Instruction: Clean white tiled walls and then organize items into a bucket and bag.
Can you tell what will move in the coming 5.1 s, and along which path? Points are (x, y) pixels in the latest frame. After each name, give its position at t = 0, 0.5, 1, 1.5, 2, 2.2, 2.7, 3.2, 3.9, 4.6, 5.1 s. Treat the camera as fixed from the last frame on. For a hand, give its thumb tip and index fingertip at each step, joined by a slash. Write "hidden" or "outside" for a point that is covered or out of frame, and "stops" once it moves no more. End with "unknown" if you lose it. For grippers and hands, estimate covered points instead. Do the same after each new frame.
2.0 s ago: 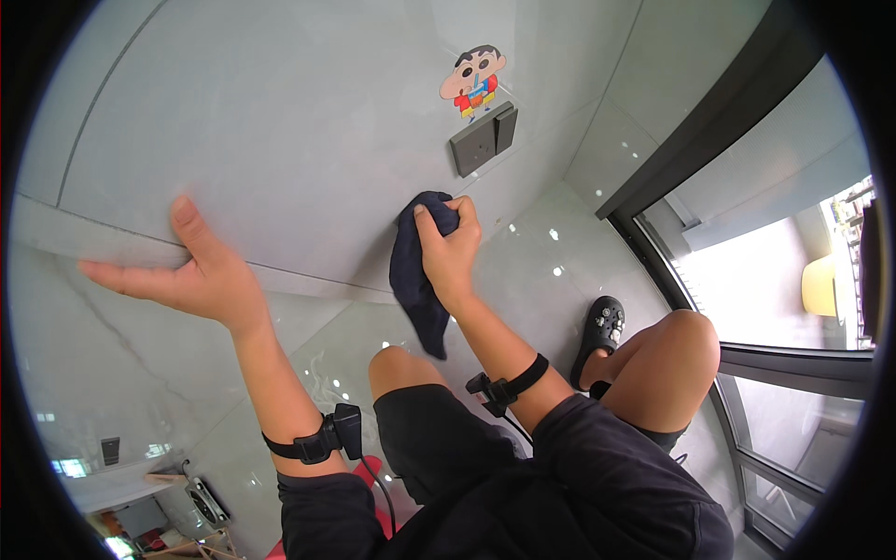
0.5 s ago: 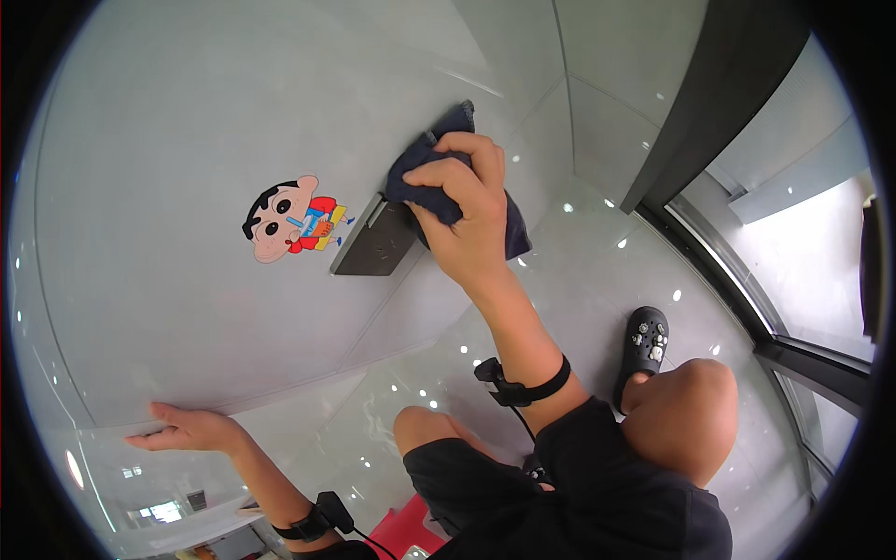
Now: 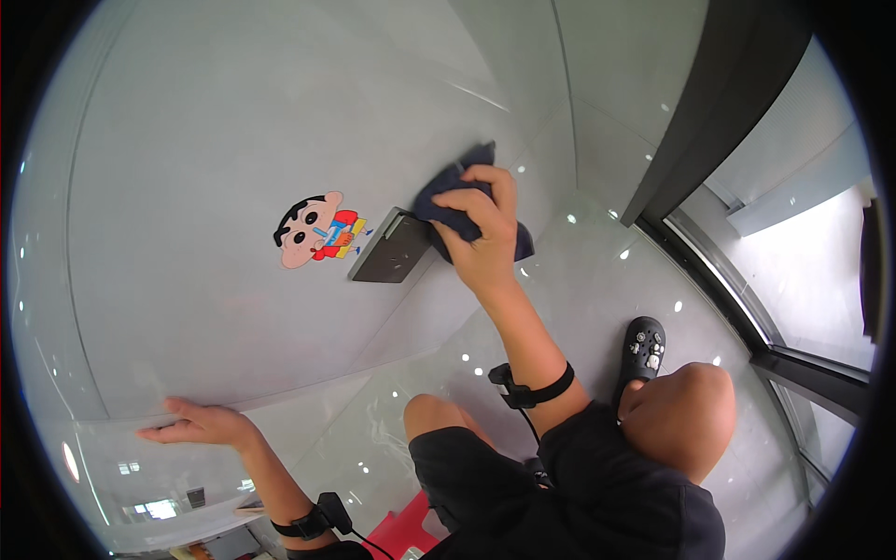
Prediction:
dark blue cleaning cloth: (455, 203) (434, 165) (416, 202) (365, 152) (208, 159) (179, 292) outside outside (499, 122) (608, 173) (618, 243)
left hand: (162, 401)/(142, 429) (167, 393)/(143, 426) (175, 387)/(145, 421) (181, 384)/(150, 414) (182, 382)/(150, 407) (193, 388)/(162, 413) (191, 386)/(157, 419) (191, 394)/(161, 417) (180, 394)/(159, 421) (175, 393)/(153, 422) (174, 397)/(152, 423)
right hand: (432, 222)/(437, 202) (421, 200)/(409, 180) (426, 193)/(411, 187) (341, 176)/(338, 149) (197, 221)/(175, 179) (219, 340)/(166, 364) unknown

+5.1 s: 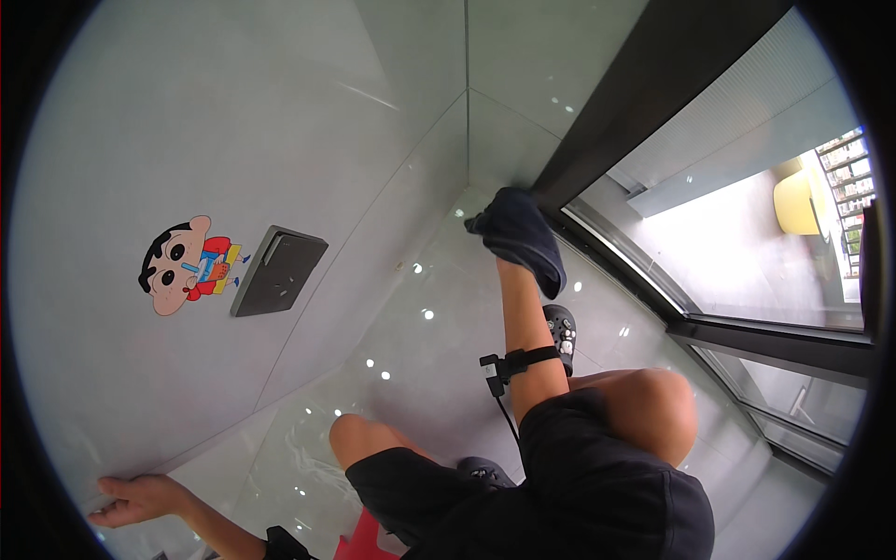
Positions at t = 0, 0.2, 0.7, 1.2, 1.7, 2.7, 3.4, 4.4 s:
dark blue cleaning cloth: (519, 235) (473, 200) (332, 297) (318, 330) (446, 200) (374, 354) (370, 380) (364, 342)
right hand: (502, 200)/(505, 203) (474, 176)/(500, 150) (337, 295)/(360, 254) (313, 336)/(319, 290) (462, 174)/(477, 161) (395, 328)/(382, 334) (356, 409)/(352, 403) (350, 347)/(357, 333)

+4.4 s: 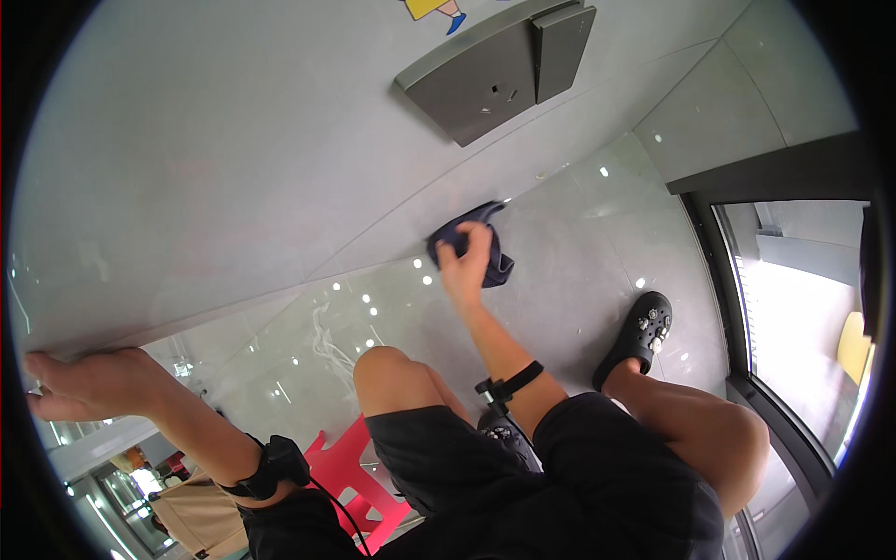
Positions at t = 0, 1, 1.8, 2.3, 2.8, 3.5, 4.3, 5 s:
dark blue cleaning cloth: (469, 242) (416, 264) (445, 236) (446, 229) (477, 235) (468, 230) (480, 230) (428, 234)
right hand: (450, 241)/(465, 229) (395, 263)/(411, 260) (431, 234)/(444, 226) (433, 220)/(449, 218) (464, 215)/(473, 213) (474, 217)/(481, 217) (476, 216)/(487, 214) (414, 223)/(430, 226)

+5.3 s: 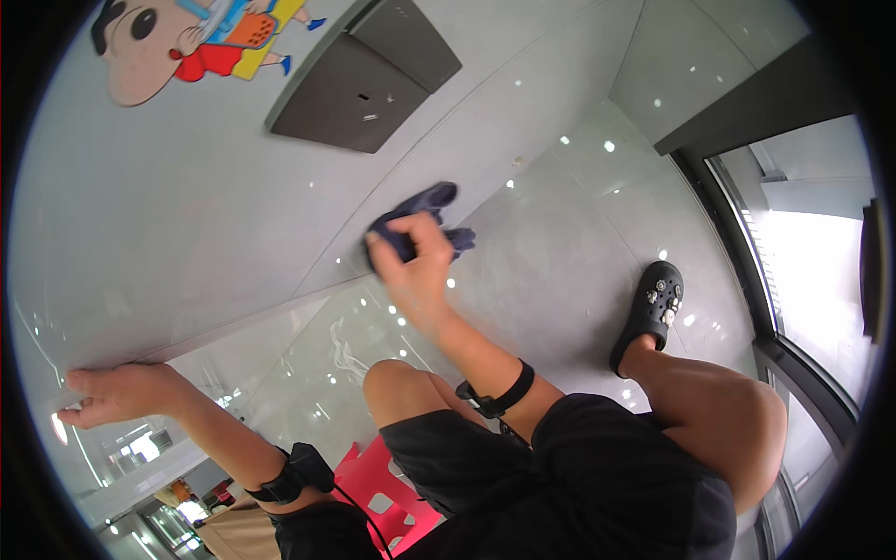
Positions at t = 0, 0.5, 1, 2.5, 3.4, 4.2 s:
dark blue cleaning cloth: (409, 227) (471, 226) (476, 230) (536, 198) (592, 186) (616, 161)
left hand: (71, 363)/(67, 399) (129, 359)/(134, 339) (129, 355)/(135, 343) (143, 348)/(129, 370) (149, 348)/(142, 365) (145, 355)/(134, 366)
right hand: (390, 229)/(405, 226) (444, 226)/(455, 218) (499, 195)/(503, 194) (512, 195)/(517, 182) (646, 173)/(655, 165) (597, 130)/(607, 111)

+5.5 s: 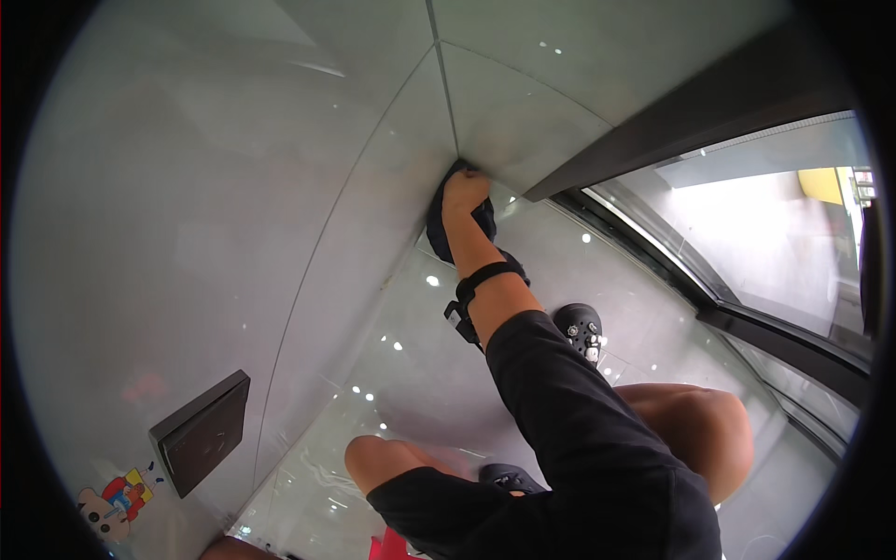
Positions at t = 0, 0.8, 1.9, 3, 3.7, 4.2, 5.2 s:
dark blue cleaning cloth: (456, 217) (481, 217) (501, 219) (479, 219) (415, 291) (444, 237) (393, 404)
right hand: (466, 168)/(465, 172) (448, 198)/(462, 164) (537, 182)/(550, 190) (462, 231)/(486, 201) (404, 304)/(412, 268) (449, 254)/(431, 227) (406, 408)/(386, 403)

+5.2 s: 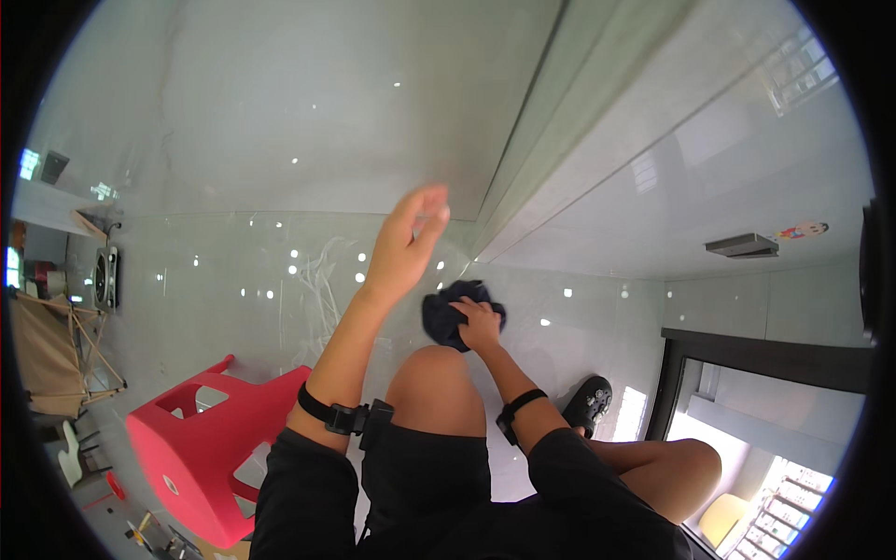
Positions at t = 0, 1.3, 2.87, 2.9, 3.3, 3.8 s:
dark blue cleaning cloth: (456, 312) (433, 255) (417, 238) (417, 239) (251, 248) (261, 208)
left hand: (446, 211)/(444, 195) (467, 284)/(473, 268) (467, 256)/(468, 233) (465, 257)/(467, 233) (258, 238)/(251, 231) (236, 198)/(231, 194)

